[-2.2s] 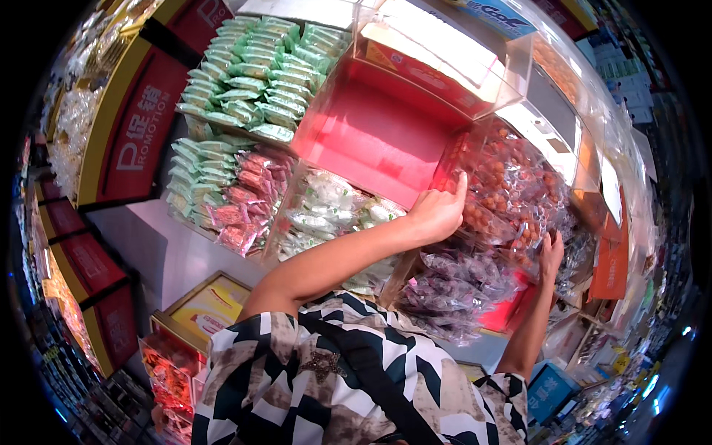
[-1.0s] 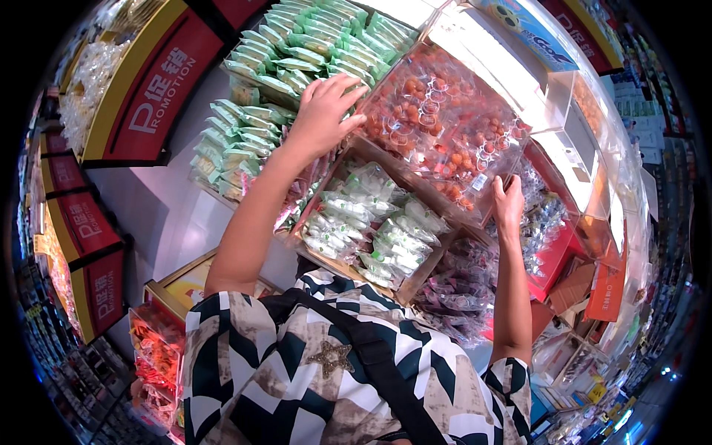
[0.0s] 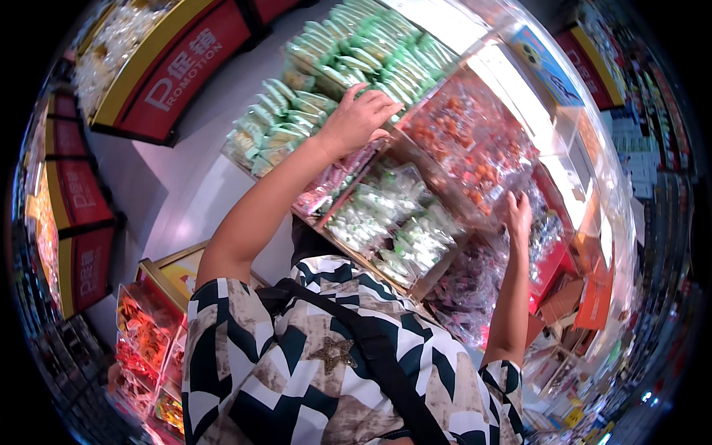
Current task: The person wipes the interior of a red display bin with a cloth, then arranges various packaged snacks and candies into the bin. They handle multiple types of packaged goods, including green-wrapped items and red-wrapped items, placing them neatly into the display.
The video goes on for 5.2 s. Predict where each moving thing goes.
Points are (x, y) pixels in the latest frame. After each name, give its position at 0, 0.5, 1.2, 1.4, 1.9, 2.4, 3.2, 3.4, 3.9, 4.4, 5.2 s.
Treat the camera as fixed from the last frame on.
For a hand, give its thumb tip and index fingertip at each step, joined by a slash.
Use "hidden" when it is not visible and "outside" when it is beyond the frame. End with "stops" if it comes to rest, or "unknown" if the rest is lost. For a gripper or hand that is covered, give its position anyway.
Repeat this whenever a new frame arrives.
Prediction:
left hand: (380, 129)/(393, 105) (235, 80)/(248, 84) (339, 48)/(348, 51) (326, 34)/(344, 44) (334, 29)/(346, 36) (308, 69)/(323, 75) (340, 2)/(352, 12) (368, 6)/(390, 25) (375, 12)/(392, 24) (333, 56)/(346, 71) (197, 151)/(207, 153)
right hand: (509, 191)/(514, 189) (475, 248)/(491, 237) (408, 264)/(433, 263) (401, 268)/(425, 268) (399, 258)/(422, 261) (398, 267)/(415, 263) (390, 266)/(408, 259) (389, 268)/(405, 263) (391, 271)/(408, 266) (390, 269)/(406, 264) (530, 311)/(536, 306)

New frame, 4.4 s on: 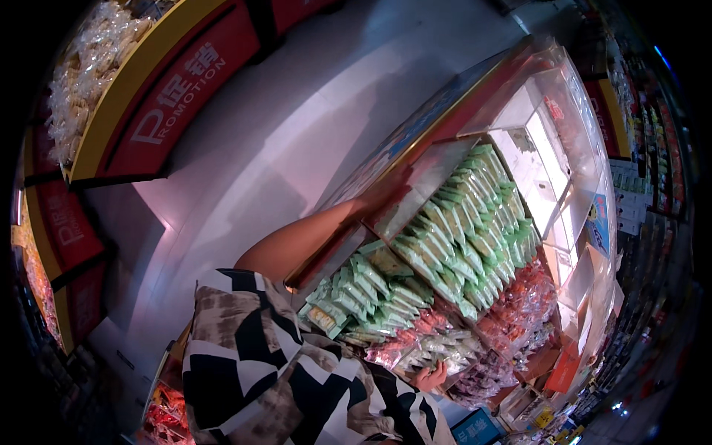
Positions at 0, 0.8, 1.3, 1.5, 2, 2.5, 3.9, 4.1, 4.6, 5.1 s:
grey cloth: hidden (517, 393) (517, 393) (517, 393) (517, 393) (517, 393) (520, 392) (513, 384) (542, 420) (508, 340)
left hand: (409, 170)/(414, 180) (225, 244)/(233, 237) (233, 344)/(236, 332) (270, 360)/(268, 343) (295, 387)/(299, 382) (388, 394)/(382, 383) (471, 388)/(473, 384) stops
right hand: (428, 368)/(440, 363) (518, 388)/(522, 382) (527, 347)/(522, 331) (517, 340)/(510, 325) (478, 373)/(477, 358) (523, 386)/(529, 374) (512, 391)/(518, 388) (506, 389)/(510, 386) (557, 415)/(564, 410) (516, 313)/(521, 307)

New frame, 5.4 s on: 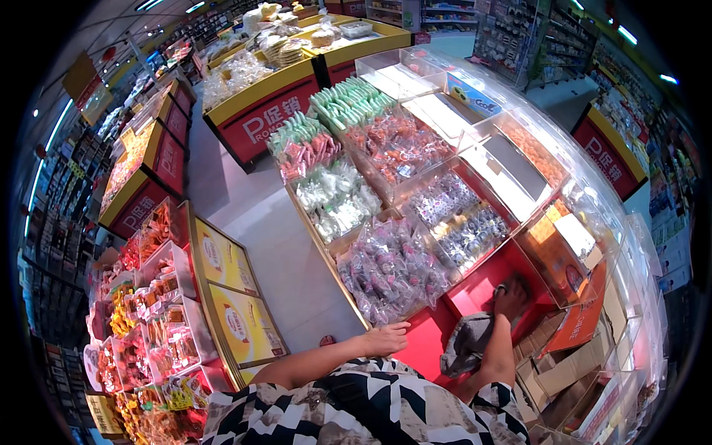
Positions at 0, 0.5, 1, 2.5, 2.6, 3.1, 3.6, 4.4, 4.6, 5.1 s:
grey cloth: (476, 332) (464, 334) (457, 358) outside outside outside outside outside outside outside
left hand: (398, 346)/(398, 345) (402, 344)/(402, 343) (396, 342)/(400, 342) (453, 389)/(478, 368) (453, 390)/(479, 370) (459, 392)/(478, 368) (449, 402)/(456, 382) outside/(490, 442) outside/(530, 437) outside/(543, 436)
right hand: (502, 288)/(515, 278) (455, 326)/(468, 315) (441, 344)/(458, 341) outside outside outside outside/(436, 438) outside outside outside

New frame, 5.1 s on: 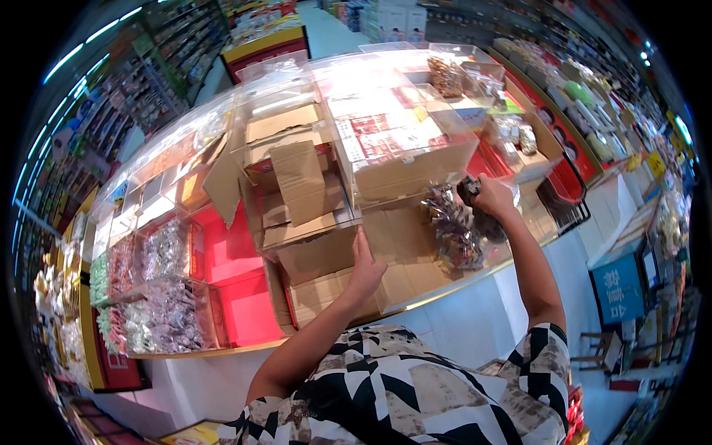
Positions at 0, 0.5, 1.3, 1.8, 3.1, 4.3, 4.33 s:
grey cloth: (478, 206) (487, 221) (497, 270) (480, 306) (285, 323) (277, 300) (278, 299)
cardboard-lined clear bin of dark wrapped snacks: (428, 243) (425, 249) (430, 247) (393, 279) (216, 322) (236, 313) (237, 313)
left hand: (383, 262)/(359, 226) (375, 270)/(356, 232) (381, 268)/(363, 230) (342, 311)/(323, 267) (176, 348)/(165, 313) (191, 332)/(180, 299) (191, 332)/(180, 300)
right hand: (470, 194)/(480, 183) (481, 214)/(483, 197) (500, 249)/(490, 246) (489, 284)/(479, 274) (284, 328)/(287, 308) (275, 314)/(286, 307) (276, 314)/(286, 307)

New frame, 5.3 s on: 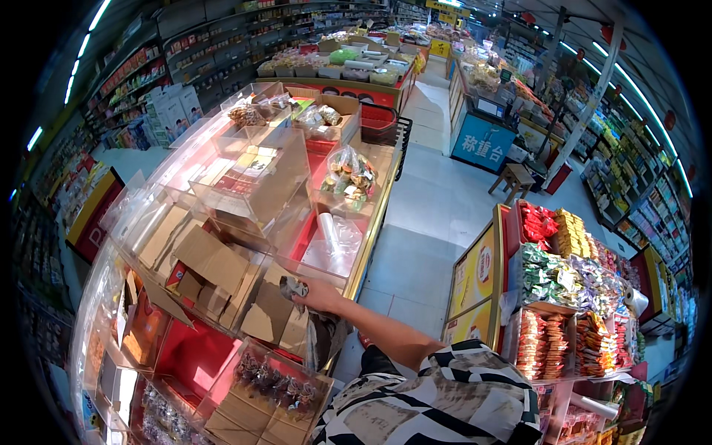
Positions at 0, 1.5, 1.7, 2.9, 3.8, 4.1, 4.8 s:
grey cloth: (308, 317) (304, 279) (308, 275) (304, 278) stops
cardboard-lined clear bin of dark wrapped snacks: (265, 400) (261, 411) (267, 409) (277, 386) (273, 382) (261, 415) (258, 415)
left hand: outside/(218, 439) outside outside (216, 436)/(211, 430) outside outside outside
right hand: (293, 300)/(299, 290) (291, 334)/(288, 333) (295, 328)/(293, 327) (292, 335)/(279, 324) (286, 333)/(270, 321) (279, 340)/(263, 326) (275, 355)/(258, 339)

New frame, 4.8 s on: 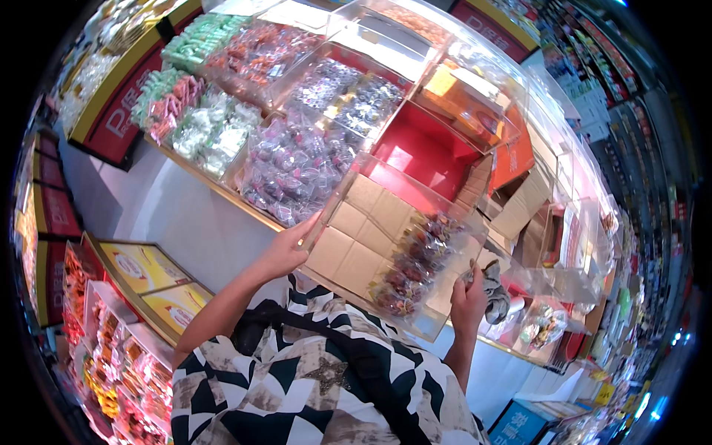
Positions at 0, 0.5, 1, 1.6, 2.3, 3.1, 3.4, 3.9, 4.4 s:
cardboard-lined clear bin of dark wrapped snacks: (392, 245) (397, 240) (401, 245) (402, 241) (408, 246) (411, 244) (409, 244) (419, 246) (406, 238)
left hand: (305, 255)/(321, 212) (300, 241)/(323, 194) (299, 232)/(324, 187) (313, 218)/(329, 176) (346, 265)/(347, 259) (361, 277)/(363, 270) (362, 275)/(364, 269) (372, 274)/(372, 264) (358, 272)/(356, 259)
right hand: (460, 281)/(472, 263) (462, 258)/(469, 246) (459, 257)/(462, 250) (459, 250)/(462, 243) (445, 294)/(442, 298) (463, 314)/(470, 329) (462, 320)/(474, 330) stops

